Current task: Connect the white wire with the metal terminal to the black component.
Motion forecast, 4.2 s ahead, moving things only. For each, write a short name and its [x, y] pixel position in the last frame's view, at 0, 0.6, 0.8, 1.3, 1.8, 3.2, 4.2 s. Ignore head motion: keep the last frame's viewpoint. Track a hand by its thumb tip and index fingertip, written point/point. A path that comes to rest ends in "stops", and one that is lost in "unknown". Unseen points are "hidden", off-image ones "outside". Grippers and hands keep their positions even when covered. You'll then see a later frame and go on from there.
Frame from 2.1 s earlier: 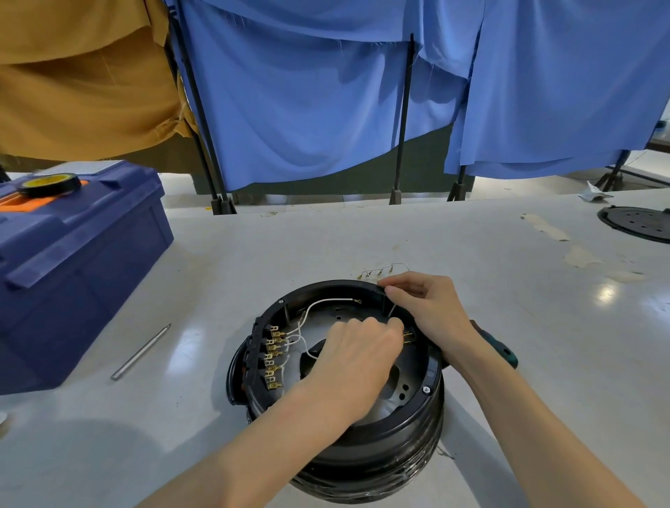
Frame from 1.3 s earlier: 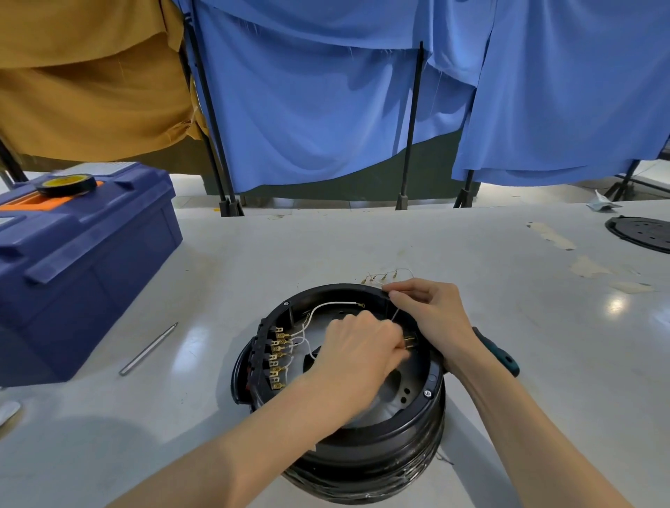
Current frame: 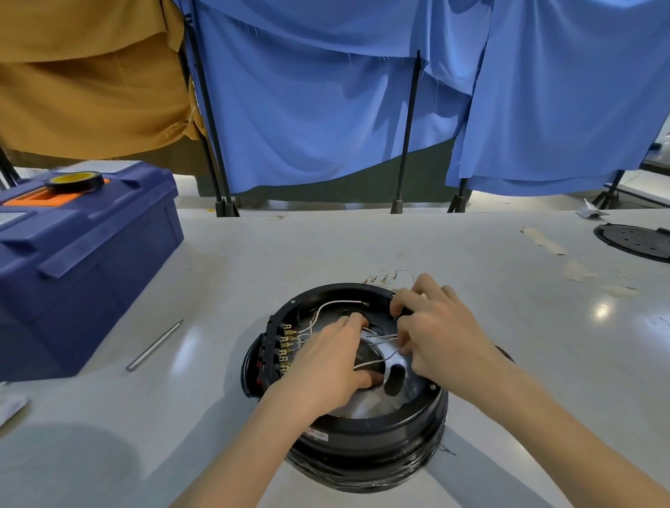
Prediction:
round black cooker base: [351, 385] [346, 378] [343, 378] [335, 370] [330, 366] [332, 370] [337, 360]
white wire with metal terminal: [377, 361] [374, 352] [394, 346] [387, 339] [381, 336] [371, 321] [371, 321]
left hand: [385, 373]/[371, 315] [378, 369]/[361, 303] [396, 345]/[373, 334] [387, 349]/[385, 351] [385, 337]/[389, 342] [331, 286]/[328, 305] [299, 286]/[289, 267]
right hand: [400, 342]/[395, 344] [414, 301]/[407, 292] [405, 307]/[391, 298] [401, 304]/[386, 295] [394, 302]/[386, 291] [394, 303]/[380, 295] [410, 263]/[401, 257]

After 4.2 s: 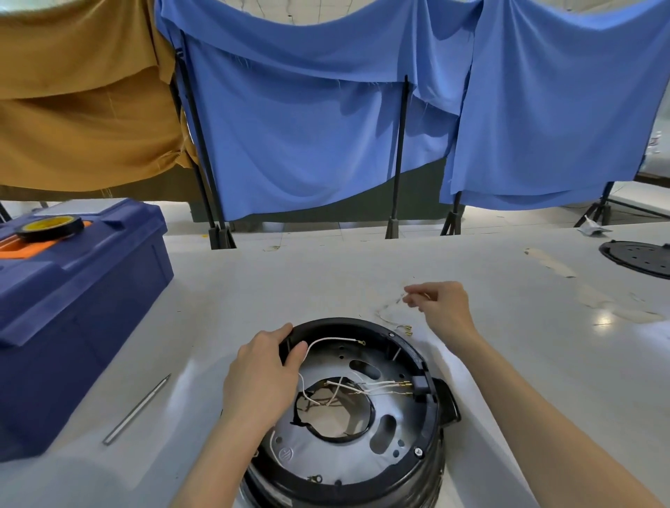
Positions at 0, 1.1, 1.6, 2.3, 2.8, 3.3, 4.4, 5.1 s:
round black cooker base: [345, 419] [371, 444] [371, 444] [379, 455] [378, 457] stops
white wire with several brass terminals: [398, 302] [360, 372] [364, 388] [322, 402] [333, 394] [335, 395] [338, 397] [338, 409]
left hand: [299, 335]/[288, 312] [348, 344]/[347, 339] [283, 332]/[287, 336] [276, 354]/[292, 360] [289, 365]/[288, 375] [289, 362]/[286, 370] [289, 365]/[294, 384] [294, 368]/[287, 389]
right hand: [417, 298]/[407, 291] [371, 332]/[359, 331] [362, 356]/[356, 366] [323, 379]/[323, 391] [322, 378]/[319, 390] [319, 380]/[318, 392] [306, 385]/[316, 391] [316, 399]/[311, 394]

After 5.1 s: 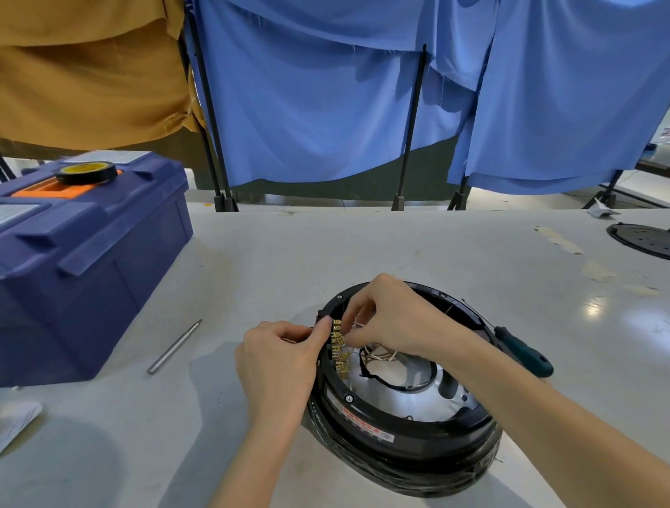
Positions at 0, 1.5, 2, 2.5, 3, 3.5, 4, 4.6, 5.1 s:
white wire with several brass terminals: [368, 348] [367, 342] [369, 344] [372, 351] [373, 352] [375, 352] [364, 343] [349, 332] [348, 336]
right hand: [348, 339]/[343, 335] [342, 342]/[342, 339] [346, 335]/[350, 334] [356, 333]/[356, 338] [350, 334]/[351, 338] [351, 333]/[351, 335] [343, 336]/[339, 331] [349, 328]/[362, 359] [346, 338]/[347, 346]

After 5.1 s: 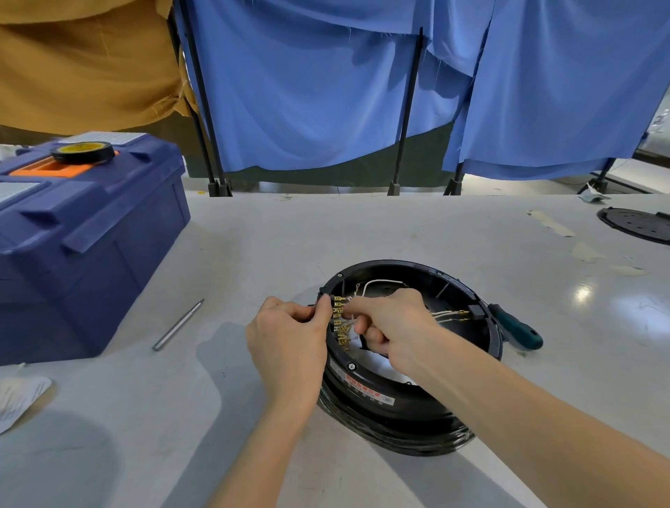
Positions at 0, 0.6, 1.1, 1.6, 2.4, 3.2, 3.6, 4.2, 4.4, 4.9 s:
left hand: [322, 289]/[323, 307] [322, 290]/[322, 308] [322, 291]/[323, 316] [323, 288]/[323, 310] [332, 297]/[316, 323] stops
right hand: [347, 313]/[348, 321] [347, 312]/[347, 317] [345, 315]/[344, 314] [337, 317]/[345, 324] [348, 319]/[358, 327] [350, 319]/[354, 322] [349, 326]/[351, 329] [343, 326]/[348, 330] [340, 328]/[350, 329] [345, 326]/[351, 328]

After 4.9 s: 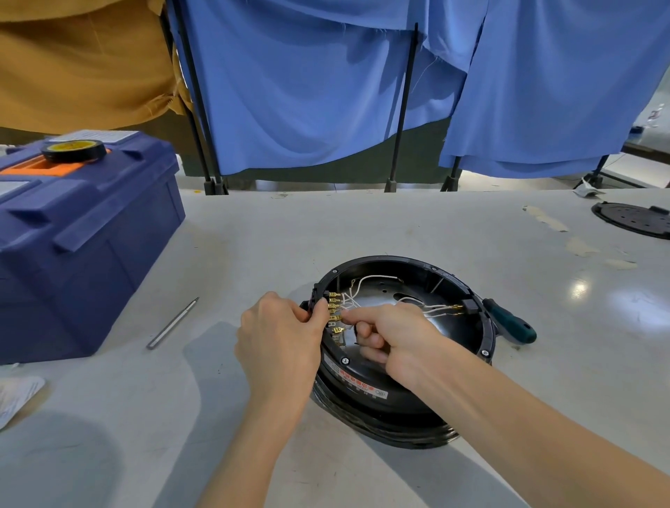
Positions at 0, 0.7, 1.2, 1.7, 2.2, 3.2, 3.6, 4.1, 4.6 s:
left hand: [318, 290]/[307, 319] [319, 291]/[307, 320] [318, 292]/[305, 321] [319, 292]/[307, 321] [331, 306]/[316, 322] [322, 306]/[317, 342] [321, 307]/[317, 345] [319, 307]/[317, 342] [321, 307]/[313, 348]
right hand: [339, 322]/[346, 324] [339, 321]/[343, 324] [331, 320]/[342, 327] [339, 331]/[361, 335] [339, 342]/[346, 346] [339, 338]/[350, 338] [340, 339]/[347, 340] [346, 336]/[351, 341] [348, 341]/[352, 341]

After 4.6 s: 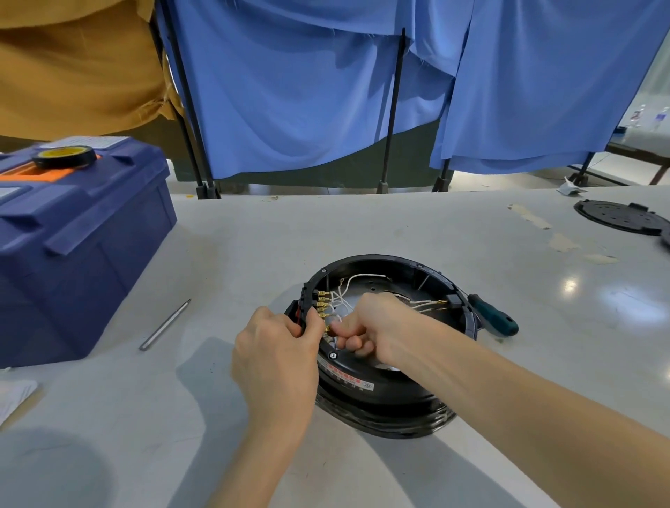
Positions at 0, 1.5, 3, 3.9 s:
round black cooker base: [385, 346] [360, 347] [376, 339] [376, 339]
white wire with several brass terminals: [336, 312] [323, 304] stops
short white wire with brass terminals: hidden [386, 253] [349, 269] [349, 281]
left hand: [309, 305]/[302, 344] [309, 273]/[310, 261] [354, 263]/[353, 258] [343, 249]/[344, 263]
right hand: [337, 337]/[340, 336] [404, 260]/[386, 259] [342, 270]/[346, 256] [341, 268]/[341, 273]

